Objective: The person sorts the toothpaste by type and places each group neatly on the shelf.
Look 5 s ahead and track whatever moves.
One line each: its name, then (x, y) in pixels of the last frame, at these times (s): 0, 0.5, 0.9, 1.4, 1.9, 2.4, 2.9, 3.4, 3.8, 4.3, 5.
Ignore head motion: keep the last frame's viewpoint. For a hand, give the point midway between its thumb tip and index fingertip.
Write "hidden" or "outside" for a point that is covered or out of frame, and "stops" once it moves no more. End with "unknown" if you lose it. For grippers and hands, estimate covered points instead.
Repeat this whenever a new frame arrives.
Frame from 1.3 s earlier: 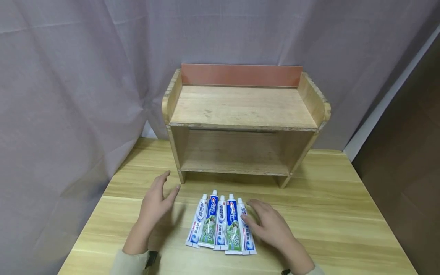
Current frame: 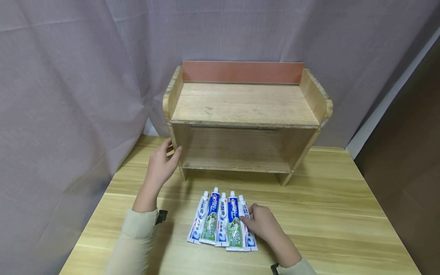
white toothpaste tube with blue lettering: (247, 225) (247, 225) (247, 225) (248, 224) (250, 223) (251, 217) (251, 212) (252, 209) (252, 208) (253, 206) (253, 201)
right hand: (251, 217) (251, 218) (251, 218) (252, 218) (255, 216) (257, 210) (256, 205) (258, 202) (258, 201) (259, 199) (259, 195)

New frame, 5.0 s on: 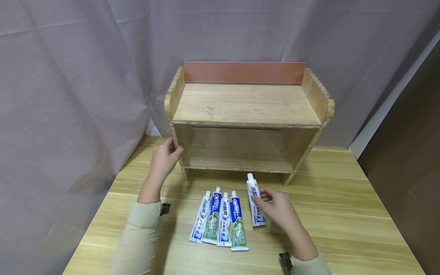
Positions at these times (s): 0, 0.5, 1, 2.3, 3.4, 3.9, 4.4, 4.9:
white toothpaste tube with blue lettering: (255, 201) (255, 197) (255, 190) (254, 173) (257, 165) (259, 160) (262, 155) (265, 151)
right hand: (261, 195) (261, 191) (262, 186) (260, 168) (264, 161) (266, 157) (269, 152) (272, 148)

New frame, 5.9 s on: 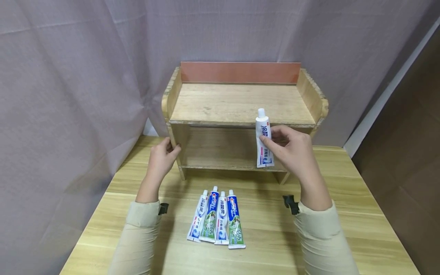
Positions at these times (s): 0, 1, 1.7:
white toothpaste tube with blue lettering: (264, 140) (267, 126) (271, 113)
right hand: (271, 136) (274, 122) (278, 109)

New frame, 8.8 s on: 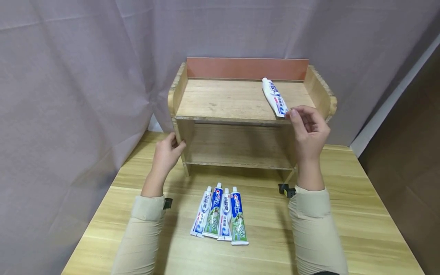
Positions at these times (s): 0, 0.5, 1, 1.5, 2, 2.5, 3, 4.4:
right hand: (299, 110) (292, 130) (279, 152) (266, 164) (256, 177) (247, 186) (245, 193) (247, 197)

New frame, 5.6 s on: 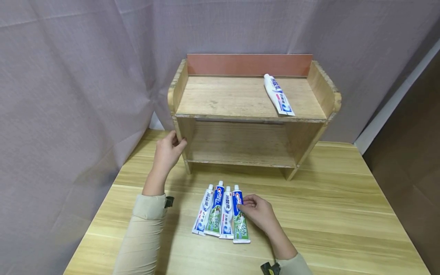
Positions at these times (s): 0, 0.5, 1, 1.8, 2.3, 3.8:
right hand: (247, 202) (246, 207) (246, 208) stops

